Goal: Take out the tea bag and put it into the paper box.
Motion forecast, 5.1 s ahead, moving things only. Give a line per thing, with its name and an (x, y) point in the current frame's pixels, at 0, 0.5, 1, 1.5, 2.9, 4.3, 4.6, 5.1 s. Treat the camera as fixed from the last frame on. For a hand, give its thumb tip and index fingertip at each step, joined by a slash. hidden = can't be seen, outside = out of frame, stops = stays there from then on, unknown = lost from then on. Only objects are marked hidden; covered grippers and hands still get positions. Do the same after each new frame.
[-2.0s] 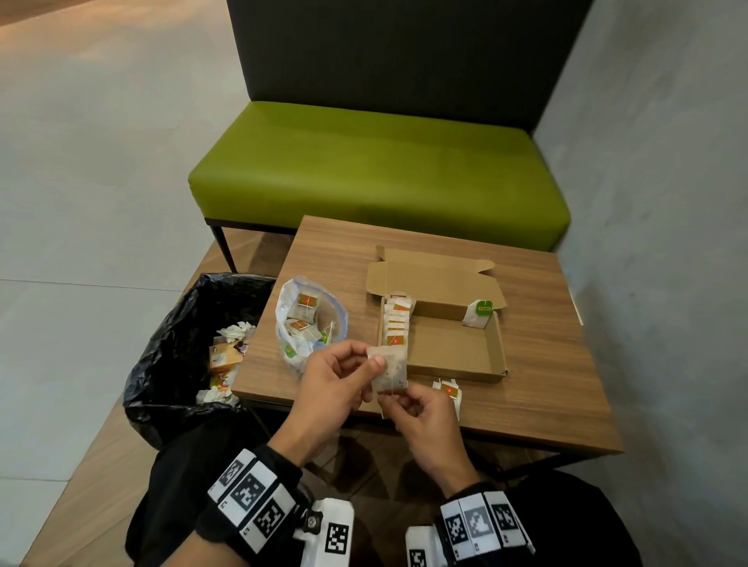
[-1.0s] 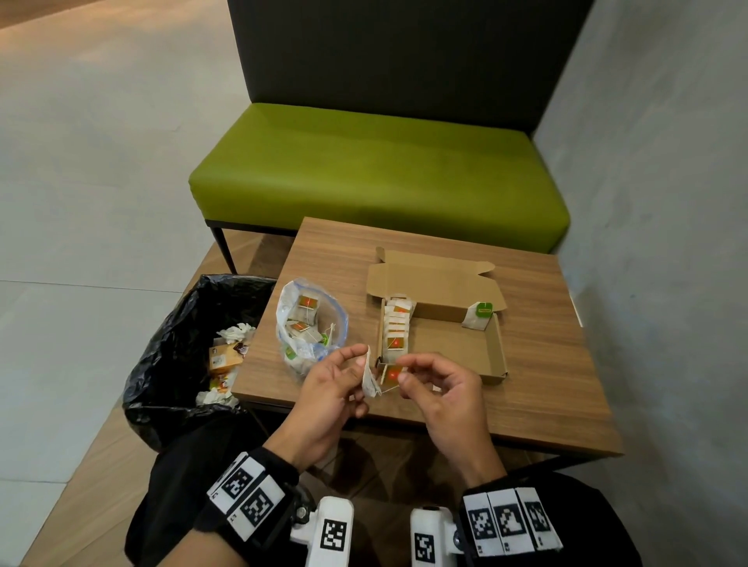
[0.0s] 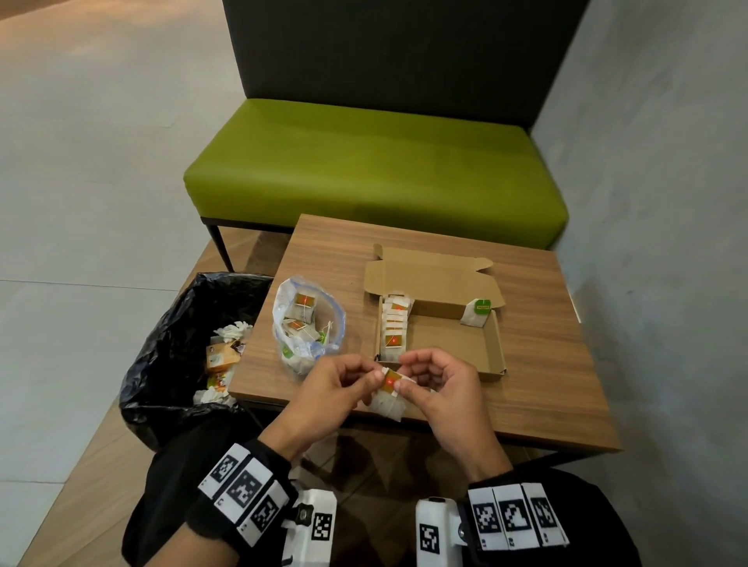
tea bag with orange tag: (390, 393) (381, 378) (405, 399) (419, 397) (432, 329) (400, 344) (397, 345) (400, 351)
small stack of orange-tagged tea bags: (443, 398) (443, 398) (445, 398) (442, 394) (426, 320) (400, 331) (399, 328) (404, 342)
left hand: (382, 373)/(390, 377) (373, 370)/(377, 367) (397, 391)/(396, 395) (409, 390)/(409, 394) (385, 352)/(387, 344) (388, 379)/(390, 351) stops
right hand: (395, 384)/(399, 359) (434, 367)/(433, 362) (441, 398)/(456, 414) (432, 398)/(445, 401) (428, 334)/(430, 329) (401, 351)/(410, 350) (398, 352)/(413, 357) (394, 354)/(427, 346)

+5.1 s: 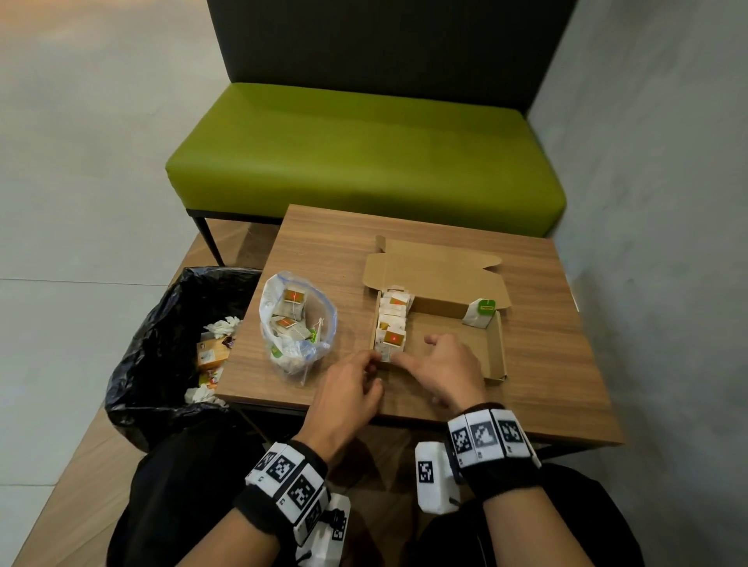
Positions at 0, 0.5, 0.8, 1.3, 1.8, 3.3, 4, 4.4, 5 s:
open cardboard box: (438, 313) (463, 336) (460, 337) (454, 333) (452, 332) (435, 323) stops
tea bag with orange tag: (392, 344) (392, 344) (395, 361) (399, 361) (393, 362) (396, 363) (398, 362) (445, 326) (419, 326)
right hand: (388, 351)/(422, 341) (393, 359)/(402, 355) (403, 352)/(410, 346) (410, 353)/(411, 351) (400, 354)/(403, 357) (398, 355)/(402, 340) (407, 357)/(405, 352) (449, 320)/(449, 315) (427, 316)/(431, 312)

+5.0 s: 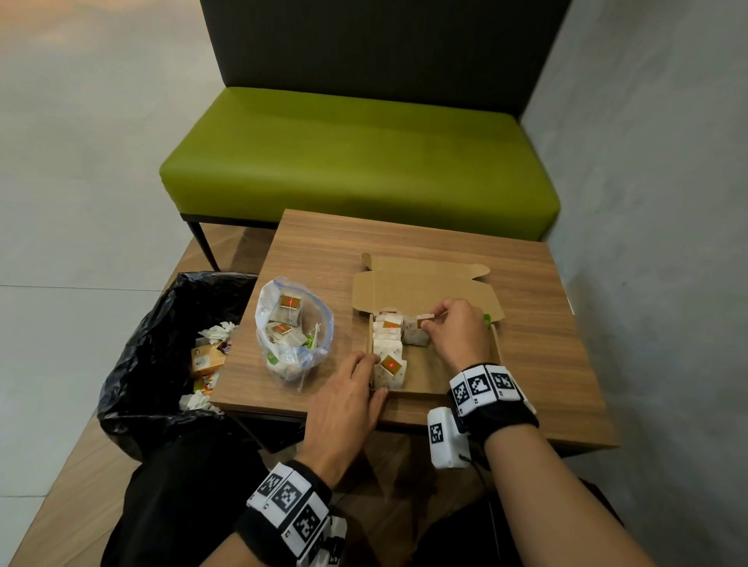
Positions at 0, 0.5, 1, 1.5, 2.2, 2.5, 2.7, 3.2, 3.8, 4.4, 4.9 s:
clear plastic zip bag: (293, 329) (293, 329) (293, 329) (293, 329) (286, 340) (288, 358) (290, 364) (295, 360) (293, 362) (293, 364) (286, 360)
left hand: (389, 384)/(378, 350) (386, 385)/(372, 354) (385, 385)/(374, 355) (370, 382)/(363, 365) (265, 359)/(266, 325) (261, 375)/(269, 340) (269, 377)/(278, 344) (267, 379)/(283, 355) (265, 374)/(279, 346) (268, 375)/(279, 346) (283, 371)/(281, 342)
right hand: (424, 321)/(428, 317) (415, 370)/(416, 371) (404, 397)/(402, 367) (407, 390)/(411, 345) (325, 337)/(319, 331) (321, 344)/(316, 333) (311, 346)/(316, 346) (301, 333)/(319, 328) (291, 341)/(312, 330) (313, 332)/(321, 341) (280, 359)/(295, 359)

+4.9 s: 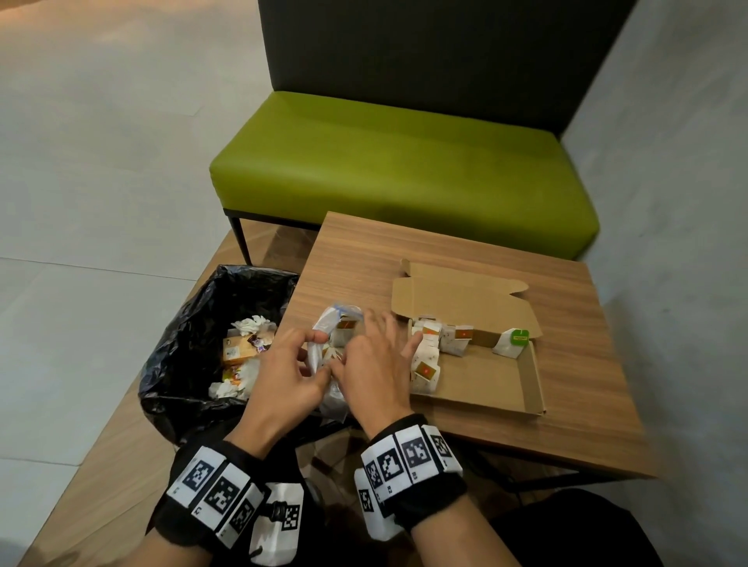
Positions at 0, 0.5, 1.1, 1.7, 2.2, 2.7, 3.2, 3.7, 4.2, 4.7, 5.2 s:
clear plastic zip bag: (333, 357) (335, 361) (336, 362) (350, 348) (371, 342) (371, 342) (371, 342) (371, 342) (371, 342) (371, 342) (354, 350)
tea bag with orange tag: hidden (335, 365) (338, 360) (382, 328) (424, 335) (436, 355) (488, 350) (465, 349) (462, 349) (465, 342) (465, 342)
left hand: (328, 368)/(329, 339) (323, 374)/(327, 341) (320, 375)/(330, 344) (337, 356)/(328, 330) (401, 345)/(414, 347) (411, 350)/(430, 352) (441, 367)/(437, 349) (445, 394)/(445, 378) (439, 390)/(439, 372) (408, 356)/(413, 344) (329, 348)/(325, 312)
right hand: (327, 355)/(339, 357) (346, 378)/(342, 371) (337, 374)/(349, 377) (382, 332)/(377, 339) (411, 345)/(411, 350) (437, 361)/(440, 342) (484, 352)/(482, 347) (466, 347)/(466, 349) (460, 348)/(465, 356) (468, 339)/(473, 357) (377, 341)/(374, 336)

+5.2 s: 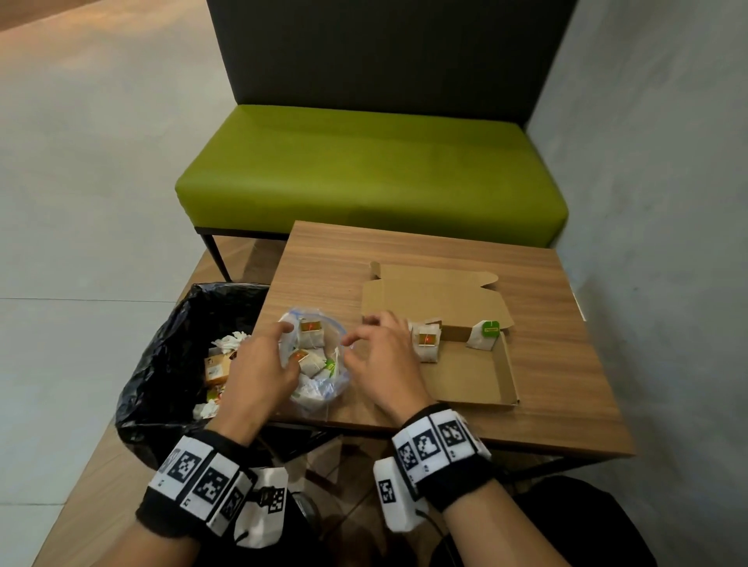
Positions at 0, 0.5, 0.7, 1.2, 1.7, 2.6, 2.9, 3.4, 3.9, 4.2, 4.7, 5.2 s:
clear plastic zip bag: (313, 360) (306, 359) (308, 361) (312, 350) (311, 345) (311, 345) (311, 345) (311, 345) (311, 345) (312, 352) (288, 388) (352, 465)
tea bag with orange tag: (309, 361) (311, 363) (322, 357) (331, 335) (370, 343) (429, 354) (422, 351) stops
left hand: (296, 360)/(290, 324) (296, 369)/(295, 322) (296, 372)/(294, 325) (316, 353)/(309, 316) (368, 341)/(378, 358) (419, 397)/(419, 374) (410, 392)/(409, 366) (406, 400)/(410, 385) (389, 367)/(391, 358) (294, 302)/(280, 291) (282, 324)/(285, 347) (357, 383)/(361, 395)
right hand: (343, 348)/(340, 343) (297, 376)/(322, 360) (315, 365)/(327, 354) (340, 343)/(342, 341) (367, 370)/(366, 361) (431, 353)/(432, 352) (436, 350)/(438, 344) (423, 354)/(426, 348) (434, 349)/(442, 335) (411, 331)/(410, 323) (308, 354)/(317, 330) (389, 400)/(377, 401)

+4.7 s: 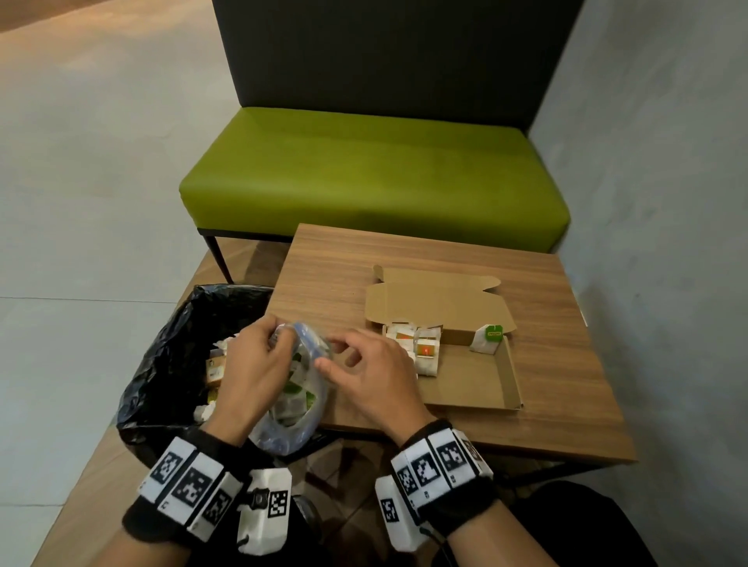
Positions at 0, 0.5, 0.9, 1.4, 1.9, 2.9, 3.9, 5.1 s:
clear plastic zip bag: (294, 392) (358, 470) (393, 520) (395, 517) (402, 484) (405, 464) (352, 417) (342, 388)
tea bag with orange tag: (314, 330) (314, 330) (314, 330) (314, 330) (314, 330) (314, 330) (428, 347) (428, 365)
left hand: (288, 328)/(291, 350) (363, 387)/(366, 399) (376, 427)/(394, 476) (385, 431)/(379, 462) (357, 423)/(365, 441) (361, 417)/(362, 405) (310, 357)/(323, 379) (315, 334)/(315, 365)
right hand: (314, 358)/(323, 333) (394, 404)/(382, 405) (413, 449)/(399, 471) (410, 440)/(407, 438) (448, 466)/(434, 488) (453, 443)/(441, 462) (441, 347)/(442, 337) (419, 335)/(424, 326)

